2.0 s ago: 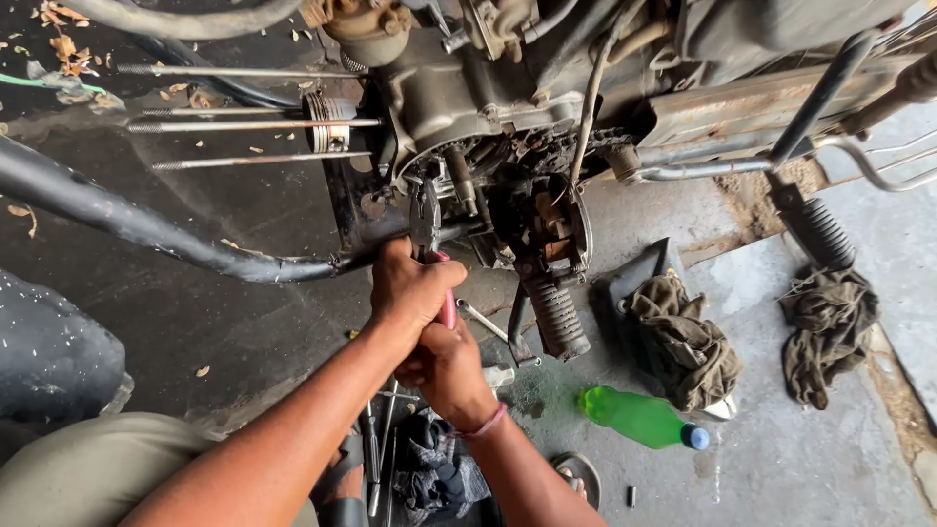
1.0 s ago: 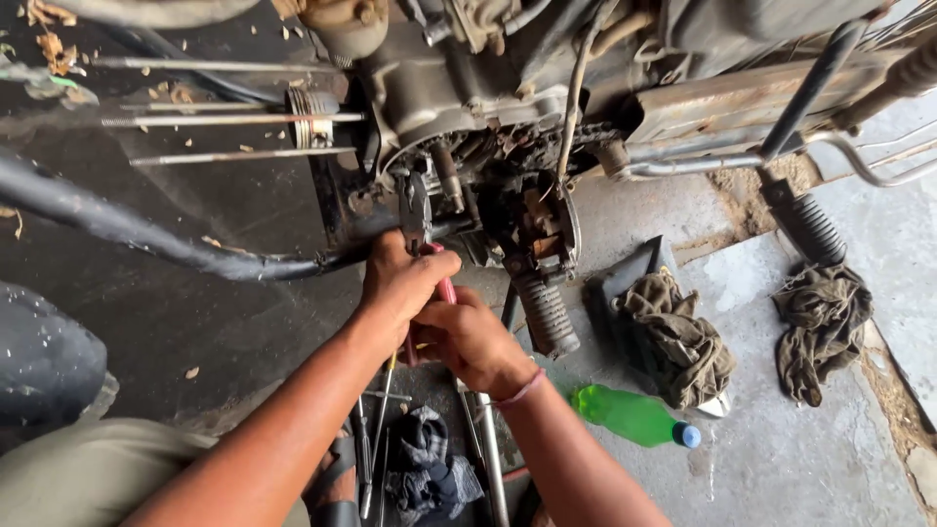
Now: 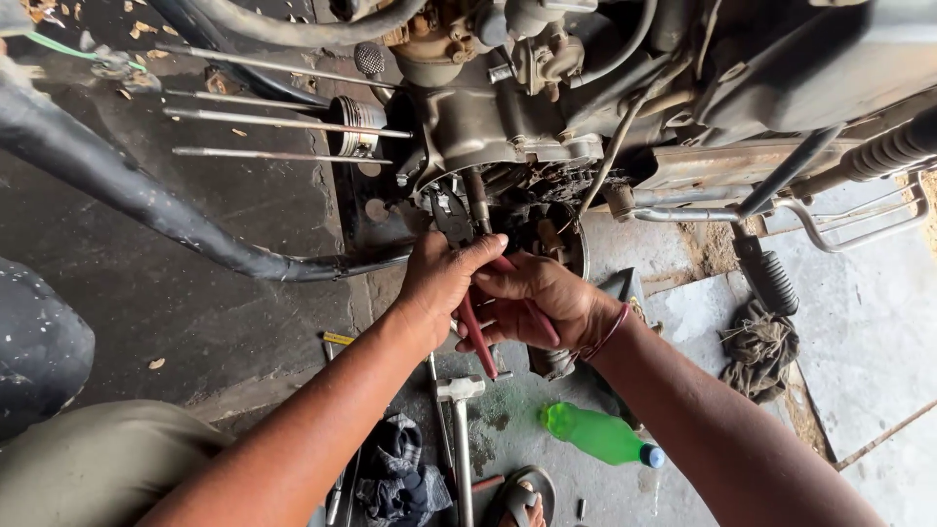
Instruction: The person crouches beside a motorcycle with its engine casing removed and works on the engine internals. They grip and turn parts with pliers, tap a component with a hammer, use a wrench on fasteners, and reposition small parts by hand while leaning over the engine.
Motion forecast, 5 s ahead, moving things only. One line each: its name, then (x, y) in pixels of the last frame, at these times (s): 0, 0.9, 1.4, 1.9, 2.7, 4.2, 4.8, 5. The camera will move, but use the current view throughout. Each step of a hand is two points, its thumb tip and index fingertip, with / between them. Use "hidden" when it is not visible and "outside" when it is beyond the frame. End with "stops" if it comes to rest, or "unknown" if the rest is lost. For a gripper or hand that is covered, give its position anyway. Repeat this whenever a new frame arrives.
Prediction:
red-handled pliers: (471, 261) (428, 271) (422, 283) (426, 279) (442, 272) (463, 273) (445, 270) (440, 273)
left hand: (499, 241)/(498, 263) (453, 283)/(432, 287) (451, 311)/(418, 302) (449, 315)/(429, 292) (470, 289)/(465, 292) (494, 282)/(475, 287) (475, 279)/(436, 279) (468, 290)/(420, 274)
right hand: (484, 275)/(459, 276) (410, 311)/(418, 289) (393, 321)/(394, 325) (405, 309)/(405, 306) (422, 295)/(433, 291) (451, 311)/(444, 303) (456, 308)/(420, 274) (434, 309)/(425, 265)

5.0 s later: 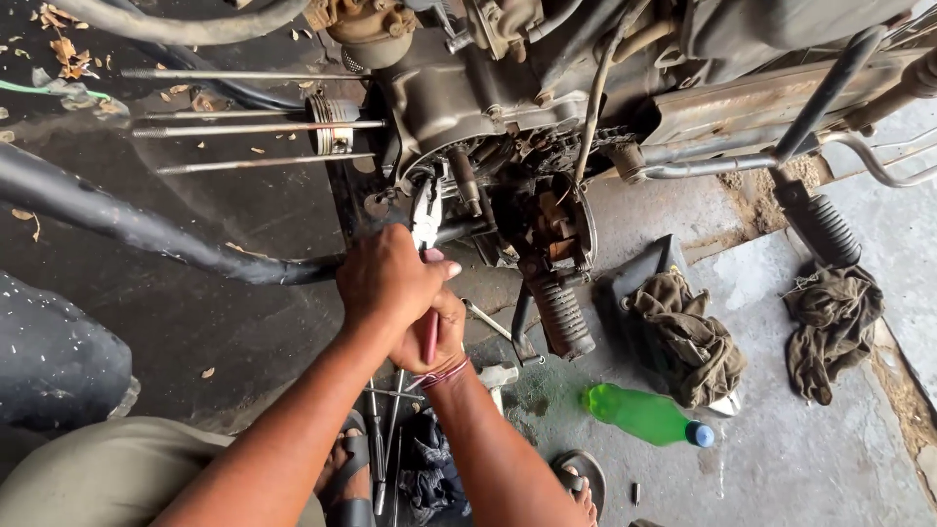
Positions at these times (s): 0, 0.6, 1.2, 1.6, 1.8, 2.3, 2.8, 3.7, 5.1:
red-handled pliers: (426, 255) (431, 267) (456, 242) (454, 239) (456, 236) (457, 225) (461, 228) (451, 236) (460, 239)
left hand: (456, 268)/(407, 257) (441, 252)/(441, 257) (459, 240)/(461, 255) (448, 225)/(460, 238) (448, 221)/(455, 236) (448, 215)/(462, 221) (448, 221)/(456, 239) (461, 244)/(461, 250) (492, 243)/(492, 242)
right hand: (424, 290)/(413, 249) (425, 324)/(412, 305) (468, 307)/(494, 249) (463, 294)/(487, 237) (473, 292)/(486, 226) (474, 276)/(476, 209) (471, 264)/(498, 241) (427, 281)/(455, 265) (455, 285)/(482, 225)

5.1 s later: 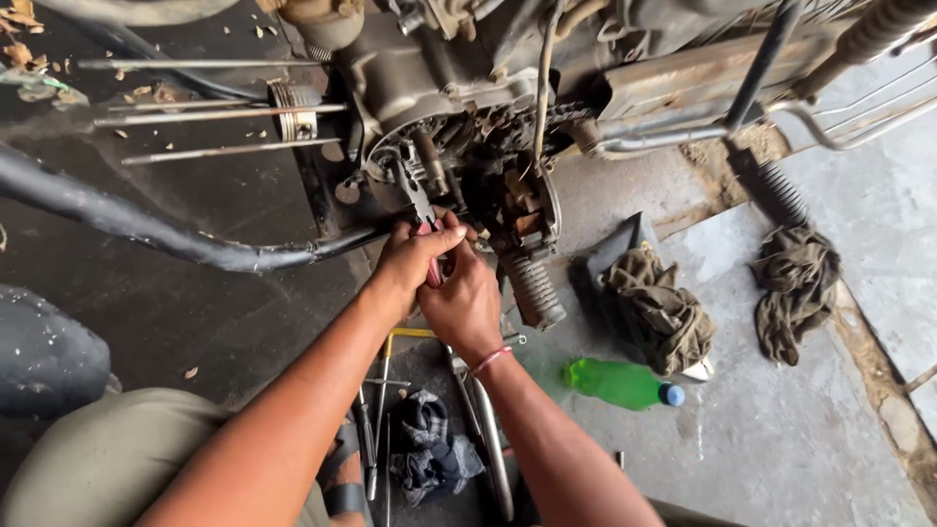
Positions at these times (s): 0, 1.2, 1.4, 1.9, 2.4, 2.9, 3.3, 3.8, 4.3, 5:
red-handled pliers: (427, 227) (452, 404) (455, 381) (459, 424) hidden hidden hidden hidden hidden hidden
steel hammer: (488, 425) (488, 425) (488, 425) (498, 396) (468, 364) (395, 340) (388, 331) (400, 308) (371, 303) (406, 340)
steel combination wrench: (385, 382) (385, 382) (385, 382) (395, 334) (413, 245) (385, 189) (375, 186) (376, 188) (374, 212) (376, 214)
left hand: (459, 230)/(460, 230) (378, 355)/(388, 335) (372, 368)/(385, 359) (399, 391)/(398, 388) (463, 307)/(469, 306) (413, 248)/(422, 230) (409, 245)/(418, 225) (405, 245)/(413, 219) (380, 219)/(391, 222) (389, 246)/(395, 242)
right hand: (425, 271)/(447, 213) (451, 413)/(473, 421) (448, 411)/(452, 398) (464, 403)/(489, 398) (436, 374)/(448, 376) (388, 356)/(397, 364) (386, 347)/(400, 365) (398, 339)/(407, 343) (400, 338)/(406, 325) (390, 367)/(409, 349)

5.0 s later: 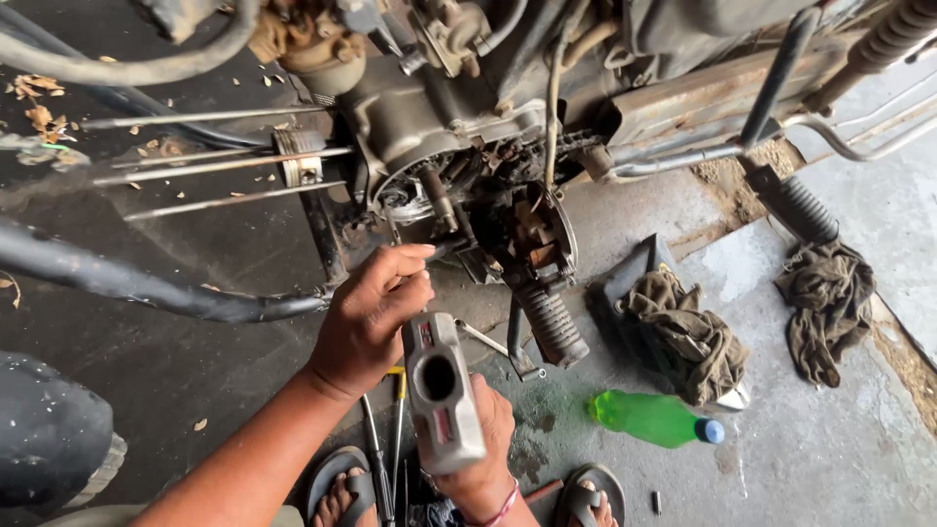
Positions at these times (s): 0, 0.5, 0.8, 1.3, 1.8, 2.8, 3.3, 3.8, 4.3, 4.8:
steel hammer: (442, 395) (445, 402) (442, 407) (446, 400) (449, 399) (468, 417) (446, 455) stops
steel combination wrench: (401, 256) (411, 264) (416, 269) (423, 275) (430, 275) (431, 280) (402, 264) (391, 239) (395, 227) (387, 235)
left hand: (416, 288)/(422, 285) (414, 283)/(425, 290) (412, 287)/(426, 289) (417, 285)/(431, 286) (427, 290)/(439, 282) (440, 284)/(442, 298) (388, 263)/(401, 257) (396, 224)/(402, 228) (403, 221)/(393, 242) (380, 217)/(384, 230)
right hand: (421, 412)/(440, 393) (435, 397)/(458, 382) (424, 411)/(449, 399) (432, 417)/(452, 390) (436, 408)/(463, 393) (461, 425)/(480, 431) (406, 273)/(408, 251) (409, 264)/(410, 259) (402, 250)/(407, 247) (389, 239)/(389, 234)

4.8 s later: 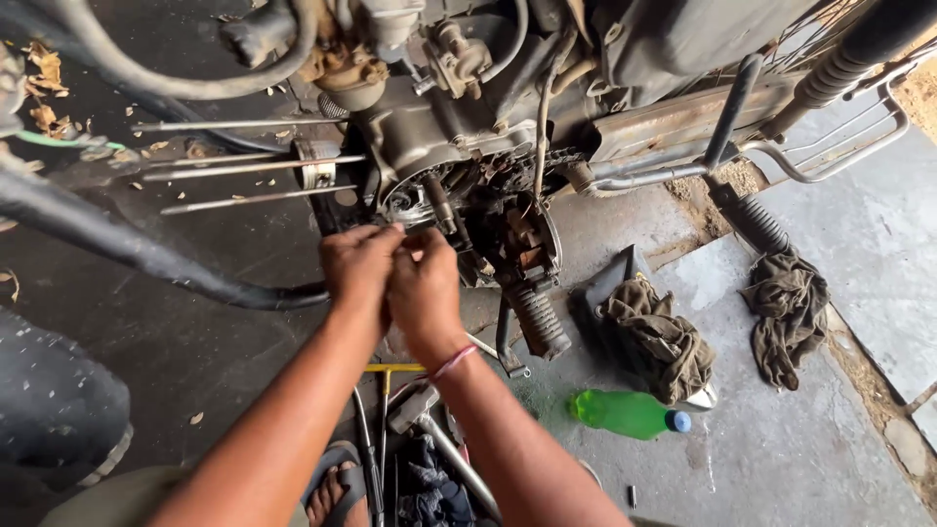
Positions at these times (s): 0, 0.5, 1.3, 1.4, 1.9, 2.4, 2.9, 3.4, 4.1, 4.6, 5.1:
steel hammer: (447, 446) (447, 446) (447, 446) (447, 446) (447, 446) (439, 412) (469, 379) (475, 349) (474, 376) (455, 346) (463, 342)
steel combination wrench: (407, 243) (406, 245) (420, 239) (419, 255) (424, 263) (428, 261) (429, 260) (430, 260) (429, 265) stops
left hand: (399, 227)/(402, 239) (410, 227)/(413, 244) (415, 222)/(413, 236) (415, 226)/(411, 240) (418, 222)/(417, 238) (422, 212)/(423, 224) (425, 217)/(426, 233) (425, 215)/(424, 232) stops
right hand: (407, 248)/(405, 243) (416, 251)/(407, 255) (423, 262)/(426, 252) (418, 257)/(421, 261) (470, 433)/(471, 410) (432, 433)/(443, 414) (429, 367)/(437, 359) (434, 349)/(430, 350) (427, 345)/(431, 355) (434, 360)/(439, 342) (436, 355)/(438, 348)

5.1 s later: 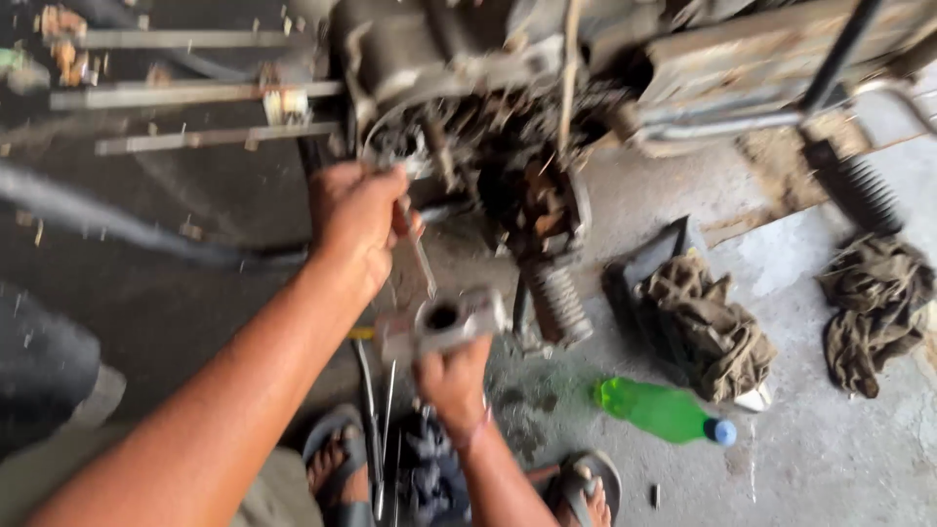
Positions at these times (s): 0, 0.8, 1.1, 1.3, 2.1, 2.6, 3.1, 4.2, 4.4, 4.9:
steel hammer: (442, 326) (433, 361) (428, 384) (412, 433) (412, 433) (412, 433) (412, 433) (412, 433) (412, 433) (437, 393)
steel combination wrench: (413, 231) (408, 228) (398, 198) (415, 200) (405, 175) (416, 190) (396, 196) (395, 172) (413, 190) (415, 182)
left hand: (405, 159)/(405, 177) (397, 166)/(401, 183) (408, 177)/(412, 190) (416, 174)/(413, 181) (411, 155)/(421, 176) (412, 195)/(397, 206) (395, 158)/(408, 173) (400, 144)/(401, 160) (398, 142)/(400, 159) (403, 136)/(408, 158)
right hand: (421, 333)/(425, 325) (424, 367)/(436, 367) (420, 374)/(434, 377) (454, 266)/(456, 250) (417, 201)/(428, 218) (430, 205)/(409, 224) (402, 209)/(407, 235) (392, 162)/(409, 196) (417, 251)/(417, 270) (423, 466)/(410, 440)

